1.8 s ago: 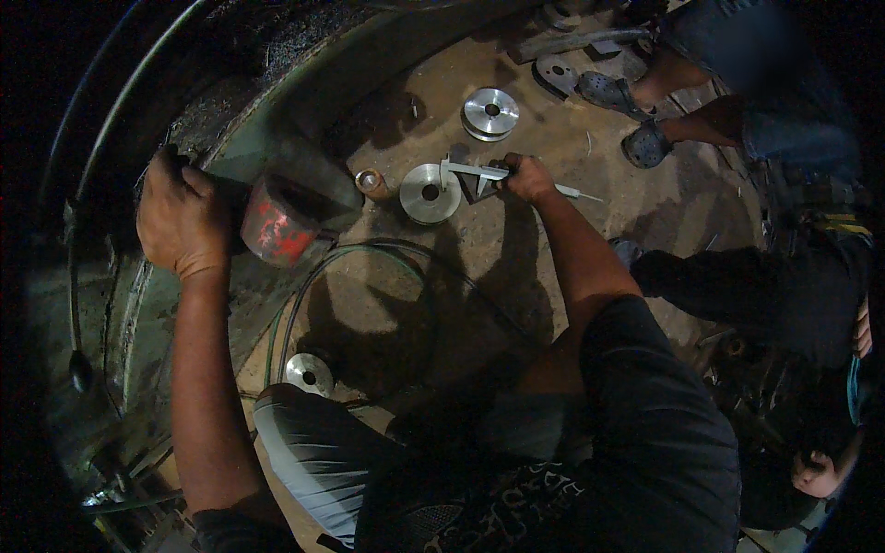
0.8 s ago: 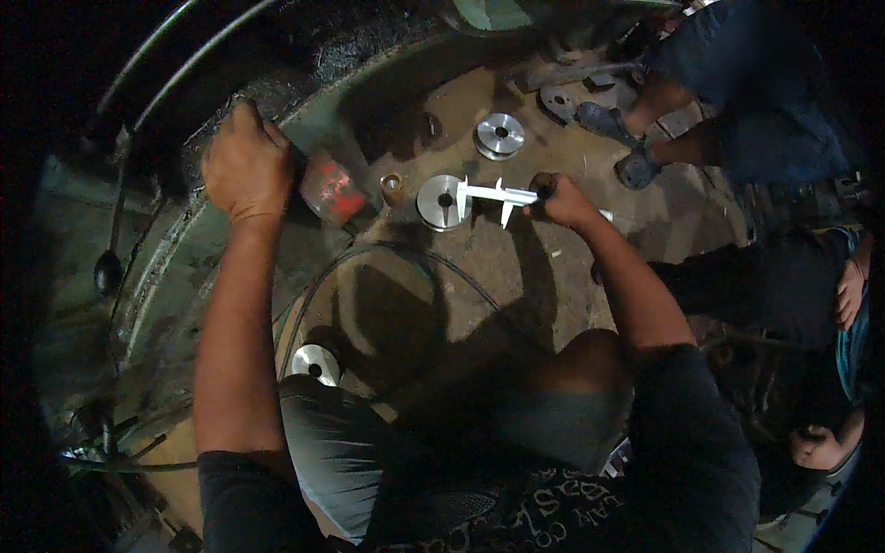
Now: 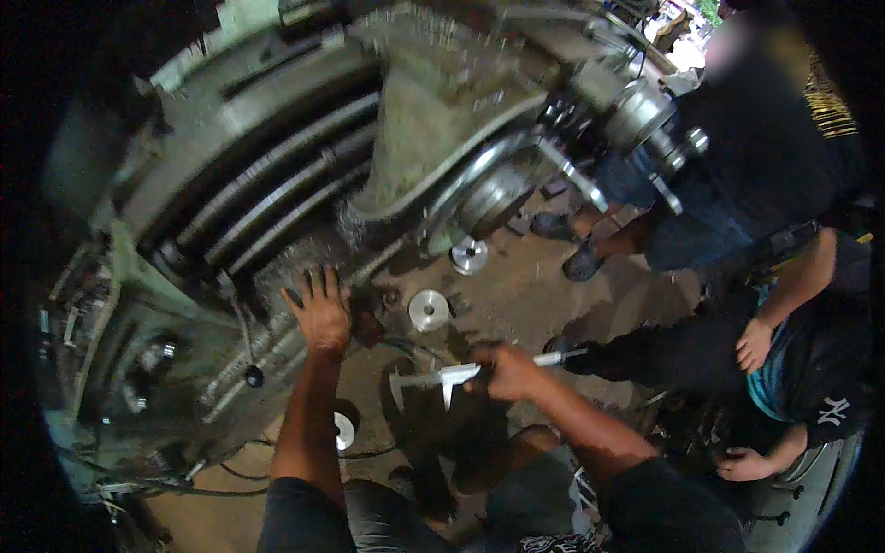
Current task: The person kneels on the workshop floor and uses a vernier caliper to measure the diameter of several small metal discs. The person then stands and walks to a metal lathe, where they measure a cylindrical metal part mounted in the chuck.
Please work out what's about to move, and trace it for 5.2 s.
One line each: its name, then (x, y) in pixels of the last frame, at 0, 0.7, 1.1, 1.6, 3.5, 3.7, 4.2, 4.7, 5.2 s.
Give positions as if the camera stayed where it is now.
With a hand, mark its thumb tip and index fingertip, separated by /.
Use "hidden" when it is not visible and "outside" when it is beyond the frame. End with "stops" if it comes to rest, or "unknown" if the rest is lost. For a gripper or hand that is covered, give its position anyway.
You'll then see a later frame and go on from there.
steel vernier caliper: (477, 371) outside hidden (860, 341) (693, 146) (662, 95) (696, 79) (726, 123) (742, 129)
white cigarette: hidden hidden hidden hidden (646, 45) (736, 181) (726, 217) (713, 251) (779, 178)
left hand: (345, 293)/(326, 269) outside unknown
right hand: (471, 388)/(471, 366) outside unknown

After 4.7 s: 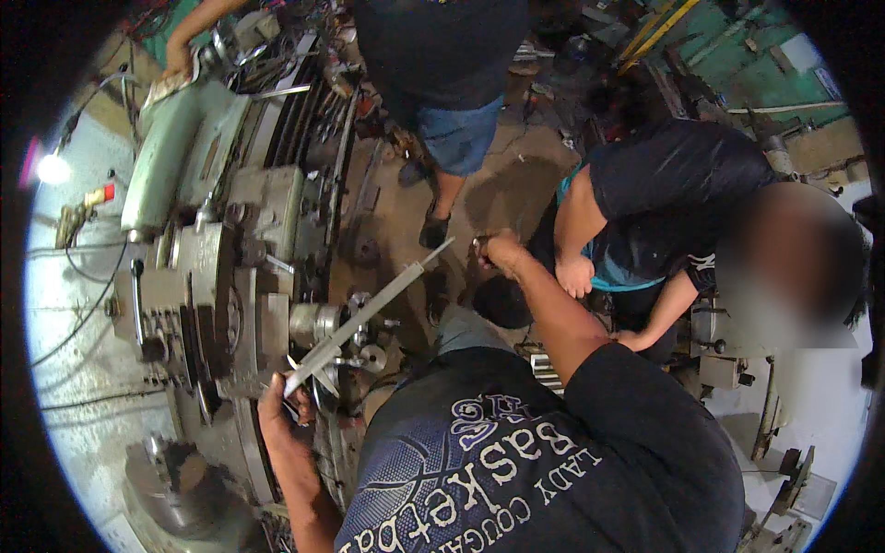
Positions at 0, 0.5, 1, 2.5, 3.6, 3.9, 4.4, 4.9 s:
steel vernier caliper: (362, 317) (408, 179) hidden (548, 53) outside outside outside outside
white cigarette: (477, 242) (521, 86) (602, 67) (539, 44) outside hidden hidden hidden
left hand: (272, 374)/(290, 378) (361, 186)/(365, 198) (473, 118)/(469, 120) (544, 48)/(537, 50) outside outside outside outside
right hand: (479, 248)/(474, 245) (514, 91)/(517, 89) (597, 69)/(598, 66) (638, 129)/(637, 129) outside outside outside outside

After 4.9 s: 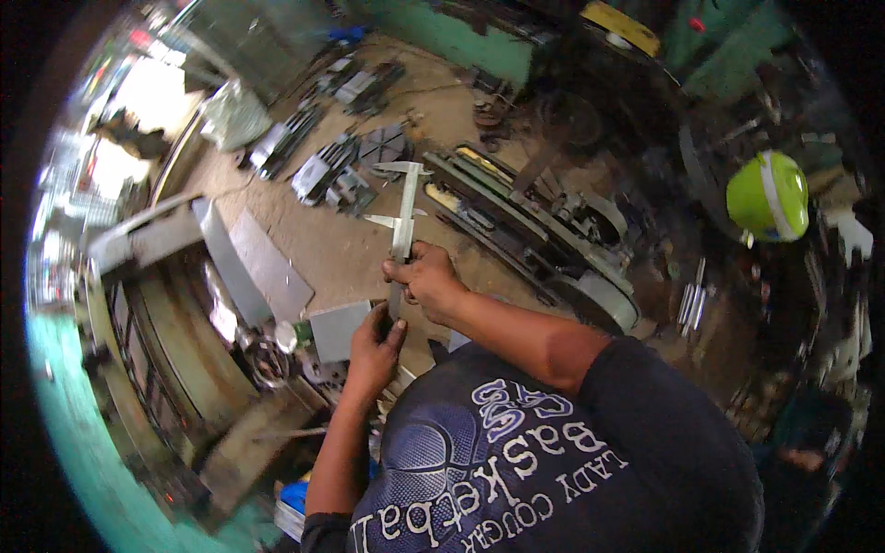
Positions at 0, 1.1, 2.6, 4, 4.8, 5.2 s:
steel vernier caliper: (402, 242) (474, 267) (561, 134) (622, 27) stops
left hand: (403, 322)/(394, 307) (335, 130)/(335, 127) (514, 103)/(521, 112) (587, 17)/(597, 17) (456, 27)/(463, 28) (479, 36)/(482, 39)
right hand: (387, 266)/(390, 263) (471, 251)/(477, 254) (544, 113)/(555, 122) (412, 140)/(412, 146) (452, 156)/(445, 162) (454, 151)/(450, 154)

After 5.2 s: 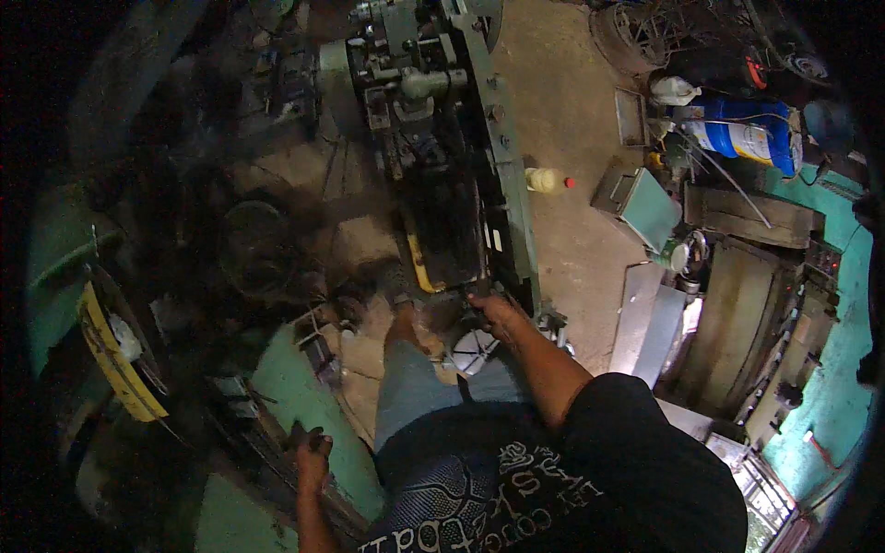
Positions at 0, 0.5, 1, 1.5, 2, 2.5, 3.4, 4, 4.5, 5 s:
green power hacksaw arm with handle: (495, 152) (488, 167) (497, 147) (532, 166) (537, 175) (522, 182) stops
left hand: (327, 439)/(320, 429) (331, 449)/(326, 442) (335, 444)/(332, 437) (311, 400)/(305, 387) (295, 340)/(289, 324) (315, 357)/(312, 341) (454, 434)/(462, 421) (324, 278)/(324, 272) (253, 265)/(252, 255) (264, 265)/(262, 252)
right hand: (467, 294)/(471, 294) (491, 321)/(495, 320) (496, 336)/(508, 338) (500, 334)/(505, 330) (493, 324)/(507, 315) (496, 392)/(504, 375) (438, 443)/(445, 425) (473, 368)/(479, 364) (452, 318)/(461, 300) (446, 314)/(445, 313)

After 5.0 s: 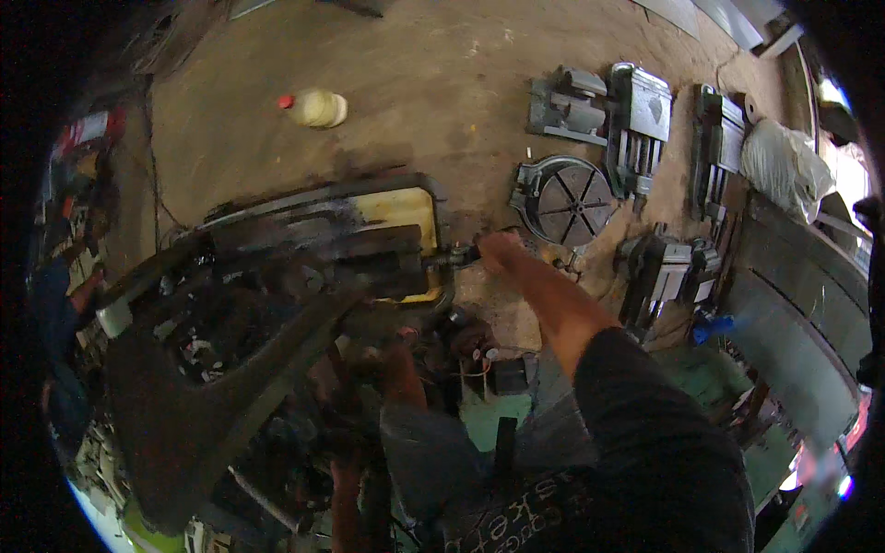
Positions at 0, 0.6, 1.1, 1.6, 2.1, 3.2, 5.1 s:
long rusty flat steel bar: hidden hidden (326, 335) (331, 320) (327, 326) (327, 325) (313, 317)
hacksaw vise crank handle: (477, 252) (455, 261) (433, 286) (447, 263) (450, 254) stops
left hand: (357, 447)/(353, 438) (333, 411)/(339, 406) (339, 408)/(345, 400) (340, 405)/(346, 398) (339, 408)/(345, 403) (352, 396)/(358, 394) (346, 381)/(352, 371)
right hand: (485, 261)/(487, 256) (455, 268)/(459, 267) (449, 296)/(456, 288) (460, 297)/(464, 287) (479, 327)/(480, 318) (467, 308)/(476, 300) (457, 308)/(467, 295)

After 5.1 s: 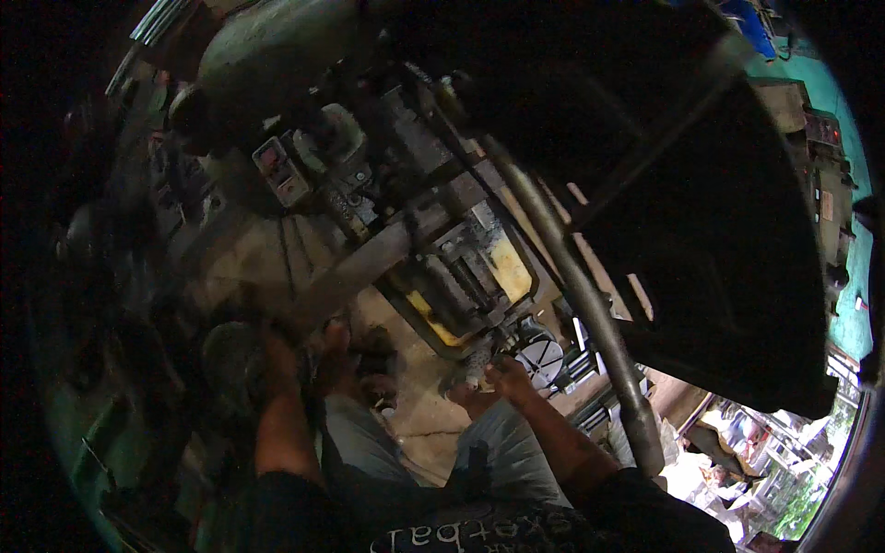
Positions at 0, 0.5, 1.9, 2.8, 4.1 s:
steel vernier caliper: hidden hidden (171, 538) outside (830, 156)
long rusty flat steel bar: (380, 253) (391, 241) (374, 284) (374, 284) hidden
left hand: (269, 319)/(283, 316) (273, 297)/(287, 290) outside outside (779, 382)/(769, 354)
right hand: (483, 369)/(489, 365) (479, 361)/(482, 353) (657, 355)/(655, 353) (683, 349)/(682, 336) (827, 143)/(820, 136)

